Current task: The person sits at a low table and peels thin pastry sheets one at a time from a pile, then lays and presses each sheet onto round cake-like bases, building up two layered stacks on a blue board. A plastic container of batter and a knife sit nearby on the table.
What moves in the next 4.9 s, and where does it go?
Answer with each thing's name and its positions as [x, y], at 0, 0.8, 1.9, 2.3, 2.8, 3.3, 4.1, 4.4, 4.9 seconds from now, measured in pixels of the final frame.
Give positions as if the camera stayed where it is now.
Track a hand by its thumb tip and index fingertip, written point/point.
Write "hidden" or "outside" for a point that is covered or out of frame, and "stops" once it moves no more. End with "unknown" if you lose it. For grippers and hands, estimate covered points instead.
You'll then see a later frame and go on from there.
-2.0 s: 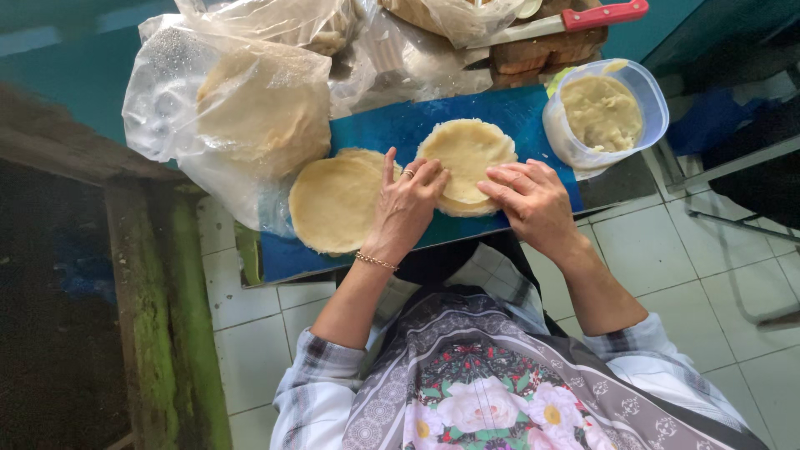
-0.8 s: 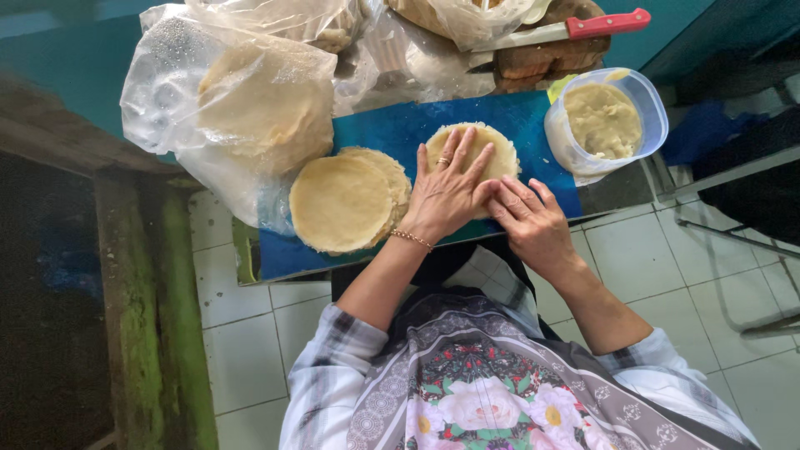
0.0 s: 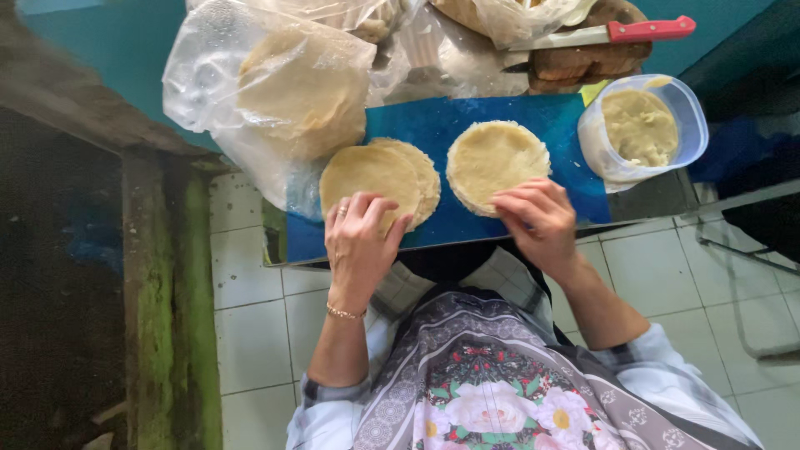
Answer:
thin round pastry sheet: [366, 183] [359, 186] [351, 177] [360, 156] [376, 150] [347, 170] [394, 172] [396, 187] [385, 182]
left hand: [407, 218]/[393, 210] [395, 231]/[392, 218] [373, 233]/[370, 220] [374, 233]/[372, 220] [391, 210]/[385, 185] [391, 211]/[383, 193] [365, 185]/[357, 165] [367, 177]/[366, 159] [383, 215]/[381, 200]
right hand: [495, 209]/[493, 200] [393, 196]/[394, 188] [366, 208]/[358, 194] [374, 139]/[379, 127] [401, 122]/[405, 115] [331, 185]/[344, 137] [401, 141]/[407, 132] [368, 149]/[378, 134] [388, 174]/[409, 162]

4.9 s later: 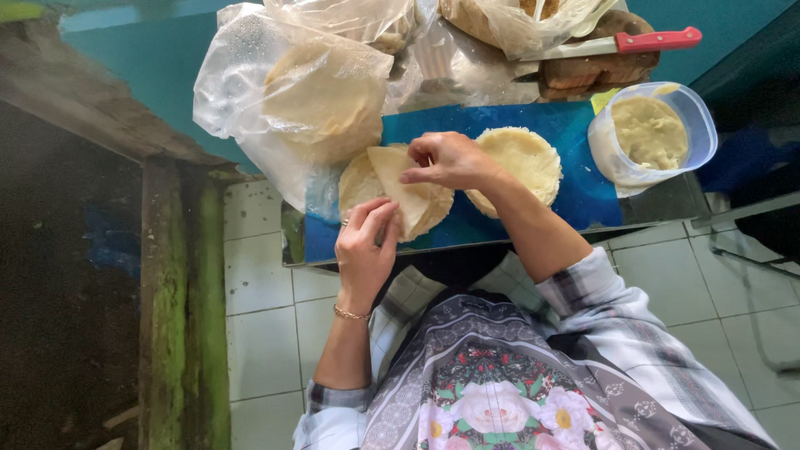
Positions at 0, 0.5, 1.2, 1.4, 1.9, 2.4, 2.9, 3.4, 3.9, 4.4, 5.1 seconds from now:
thin round pastry sheet: [400, 185] [365, 178] [384, 192] [382, 190] [382, 176] [382, 176] [380, 175] [381, 197] [383, 198] [385, 199] [360, 192]
left hand: [396, 218]/[395, 203] [404, 218]/[403, 215] [370, 200]/[363, 200] [379, 212]/[369, 191] [400, 177]/[390, 185] [399, 188]/[378, 195] [389, 182]/[382, 182] [382, 171]/[377, 175] [389, 173]/[385, 178] [391, 170]/[386, 175] [360, 160]/[356, 153]
right hand: [401, 180]/[422, 168] [365, 151]/[363, 146] [414, 195]/[420, 184] [410, 199]/[412, 193] [408, 219]/[406, 209] [414, 227]/[405, 211] [404, 222]/[402, 196] [413, 208]/[399, 196] [415, 203]/[401, 183] [420, 205]/[402, 195] [427, 215]/[412, 210]

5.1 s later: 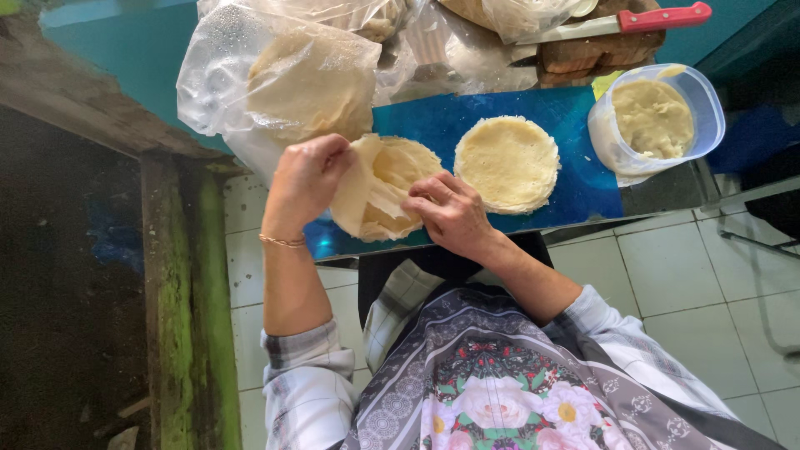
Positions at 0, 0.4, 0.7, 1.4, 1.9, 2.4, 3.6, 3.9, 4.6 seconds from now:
thin round pastry sheet: [354, 188] [325, 171] [294, 133] [451, 135] [463, 180] [461, 216] [502, 202] [520, 197] [500, 164]
thin round pastry sheet: hidden hidden hidden hidden hidden hidden [402, 237] [363, 251] [336, 257]
left hand: [352, 154]/[348, 148] [306, 131]/[306, 124] [274, 105]/[274, 102] [472, 176]/[475, 159] [466, 200]/[469, 189] [439, 201]/[444, 192] [347, 236]/[355, 238] [322, 250]/[327, 248] [306, 252]/[311, 251]
right hand: [424, 209]/[408, 205] [427, 215]/[409, 207] [426, 210]/[408, 201] [494, 155]/[488, 148] [494, 186]/[487, 179] [476, 205]/[471, 201] [540, 161]/[543, 159] [534, 154]/[538, 149] [510, 125]/[517, 126]

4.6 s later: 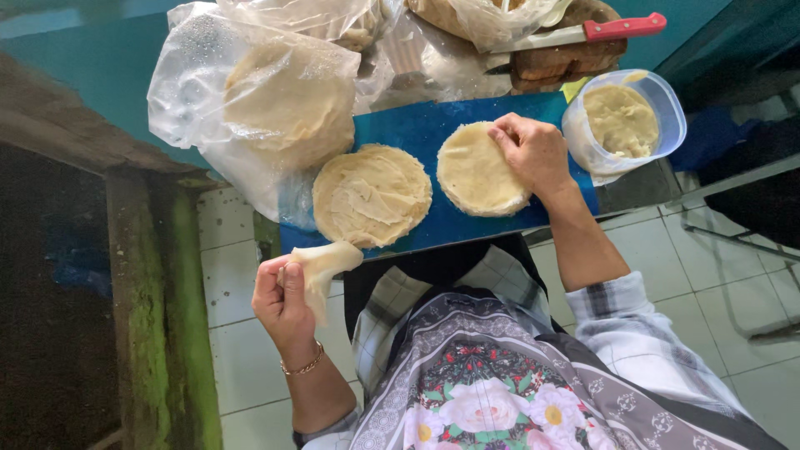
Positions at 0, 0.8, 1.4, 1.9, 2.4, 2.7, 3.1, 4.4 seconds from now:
thin round pastry sheet: [322, 269] [439, 276] [495, 245] [509, 144] [506, 154] [502, 170] stops
left hand: [291, 265]/[296, 264] [405, 260]/[411, 254] [439, 223]/[446, 223] [456, 176]/[464, 172] [432, 195]/[449, 184] [454, 209]/[456, 175] [452, 229]/[456, 204] [351, 205]/[341, 203]
right hand: [489, 130]/[495, 131] [500, 143]/[504, 127] [493, 230]/[479, 221] [514, 178]/[499, 166] [511, 204]/[490, 185] [516, 212]/[490, 186] [511, 207]/[505, 186] [386, 236]/[383, 220]

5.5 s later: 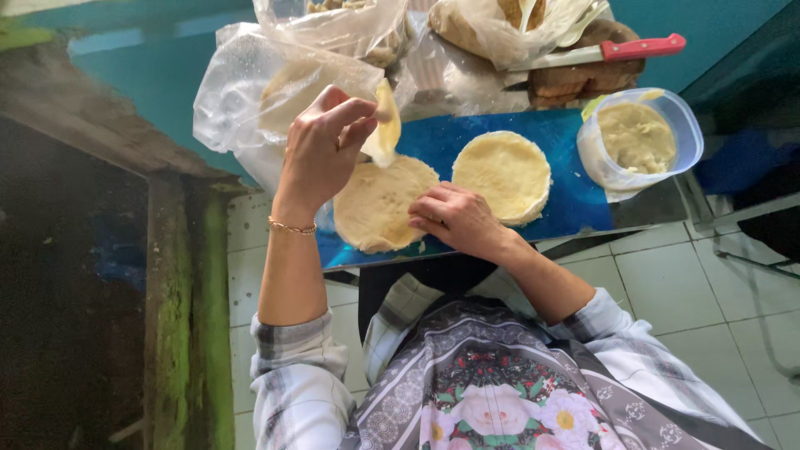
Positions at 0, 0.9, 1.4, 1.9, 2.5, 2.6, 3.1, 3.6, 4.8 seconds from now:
thin wrinkled pastry sheet: [384, 125] [478, 167] [516, 190] [484, 248] [503, 202] [501, 183] [499, 180] [500, 178] [506, 173]
left hand: [373, 124]/[375, 114] [458, 134]/[454, 128] [460, 215]/[468, 202] [447, 229]/[488, 227] [477, 194]/[482, 194] [479, 164]/[474, 165] [475, 159]/[471, 141] [466, 161]/[471, 140] [387, 257]/[380, 238]
right hand: [411, 224]/[414, 213] [503, 161]/[501, 160] [502, 165]/[500, 164] [519, 196]/[511, 175] [535, 181]/[532, 184] [529, 162]/[528, 164] [525, 155]/[532, 153] [520, 158]/[538, 138] [436, 241]/[427, 225]

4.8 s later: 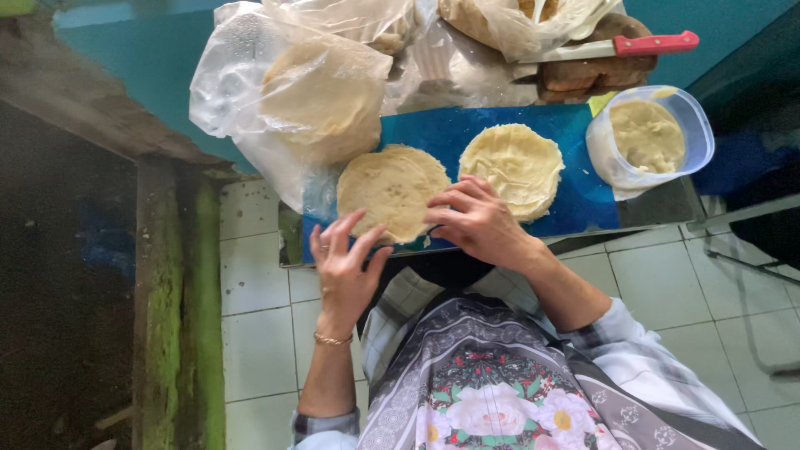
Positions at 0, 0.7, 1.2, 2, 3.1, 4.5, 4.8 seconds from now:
thin round speckled pastry sheets: [391, 193] [394, 187] [393, 184] [400, 195] [397, 191] [412, 209] [404, 201]
left hand: [388, 250]/[382, 231] [370, 221]/[375, 207] [362, 230]/[347, 212] [392, 243]/[366, 207] [391, 248]/[366, 216] [373, 213]/[368, 183] [377, 209]/[379, 204]
right hand: [438, 236]/[429, 220] [437, 188]/[427, 175] [424, 204]/[417, 192] [426, 248]/[425, 235] [402, 253]/[410, 237] [427, 176]/[422, 168] [402, 162]/[408, 147]

